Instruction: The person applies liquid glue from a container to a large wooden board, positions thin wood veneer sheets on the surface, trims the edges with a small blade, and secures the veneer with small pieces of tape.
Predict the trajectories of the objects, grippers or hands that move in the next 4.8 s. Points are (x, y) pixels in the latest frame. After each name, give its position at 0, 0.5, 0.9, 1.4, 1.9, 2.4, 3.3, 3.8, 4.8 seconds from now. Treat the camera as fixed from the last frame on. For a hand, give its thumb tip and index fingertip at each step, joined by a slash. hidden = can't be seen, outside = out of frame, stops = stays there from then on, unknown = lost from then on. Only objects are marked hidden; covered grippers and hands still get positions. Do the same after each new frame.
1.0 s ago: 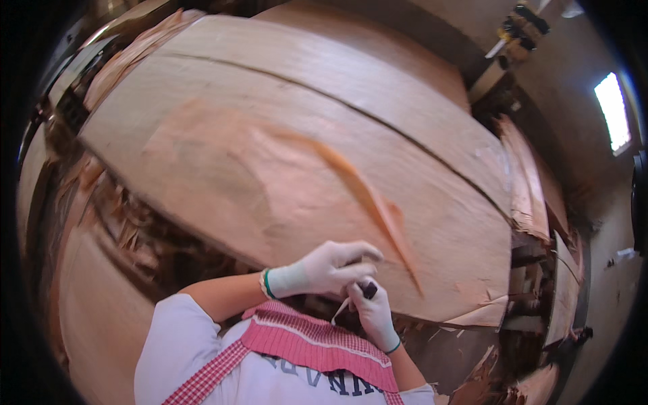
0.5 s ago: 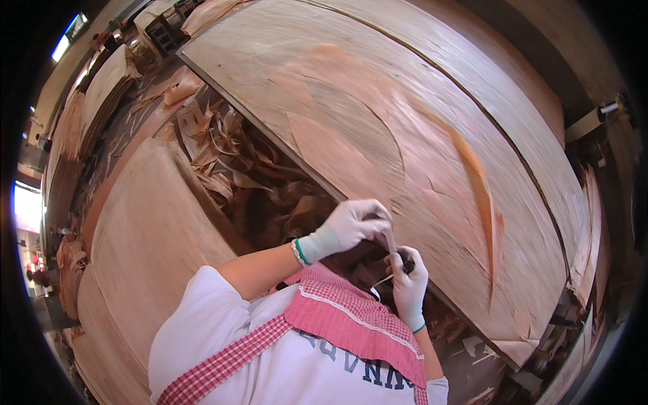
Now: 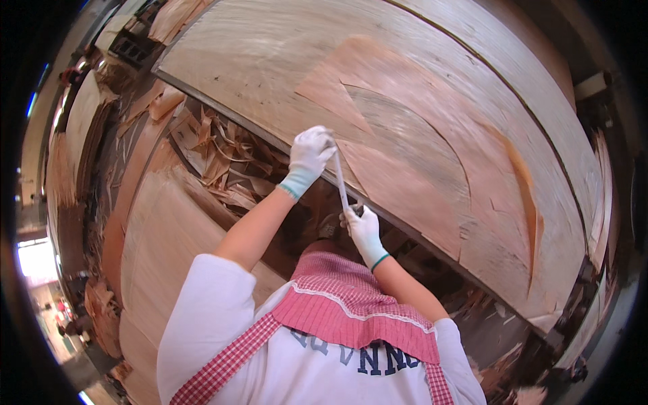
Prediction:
white tape strip: (341, 187) (354, 179) (394, 237) (414, 245) (427, 258) (451, 299) (547, 246) (499, 140) (537, 156)
small black-handled blade: (357, 211) (370, 199) (406, 195) (451, 218) (463, 251) (477, 303) (554, 259) (508, 160) (543, 159)
long curled reddish veneer sheet: (451, 116) (451, 116) (451, 116) (451, 116) (451, 116) (467, 146) (477, 185) stops
left hand: (333, 151)/(329, 147) (344, 161)/(341, 132) (355, 194)/(366, 174) (414, 196)/(429, 181) (439, 229)/(457, 222) (475, 232)/(484, 226) (541, 240)/(545, 227) (494, 107)/(493, 101) (519, 147)/(524, 138)
right hand: (347, 209)/(346, 215) (362, 198)/(365, 202) (397, 192)/(400, 196) (441, 208)/(440, 215) (457, 240)/(453, 245) (476, 296)/(469, 302) (550, 250)/(550, 249) (502, 156)/(501, 162) (539, 155)/(540, 162)

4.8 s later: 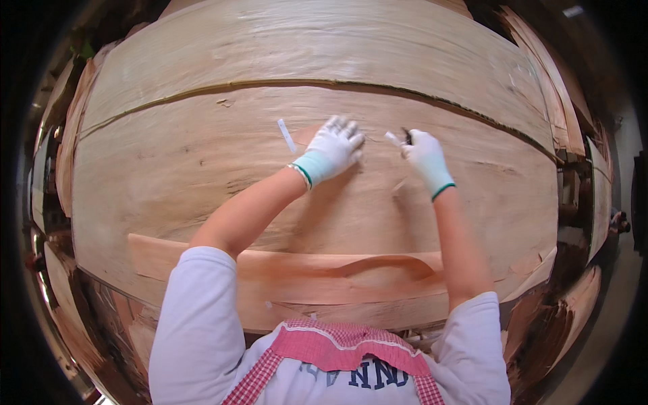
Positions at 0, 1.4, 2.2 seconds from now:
white tape strip: (395, 142) (498, 273) (532, 276)
small black-handled blade: (408, 138) (496, 286) (536, 279)
left hand: (356, 154)/(360, 133) (507, 257)/(512, 250) (528, 274)/(532, 264)
right hand: (395, 141)/(405, 144) (492, 283)/(490, 284) (533, 277)/(531, 278)

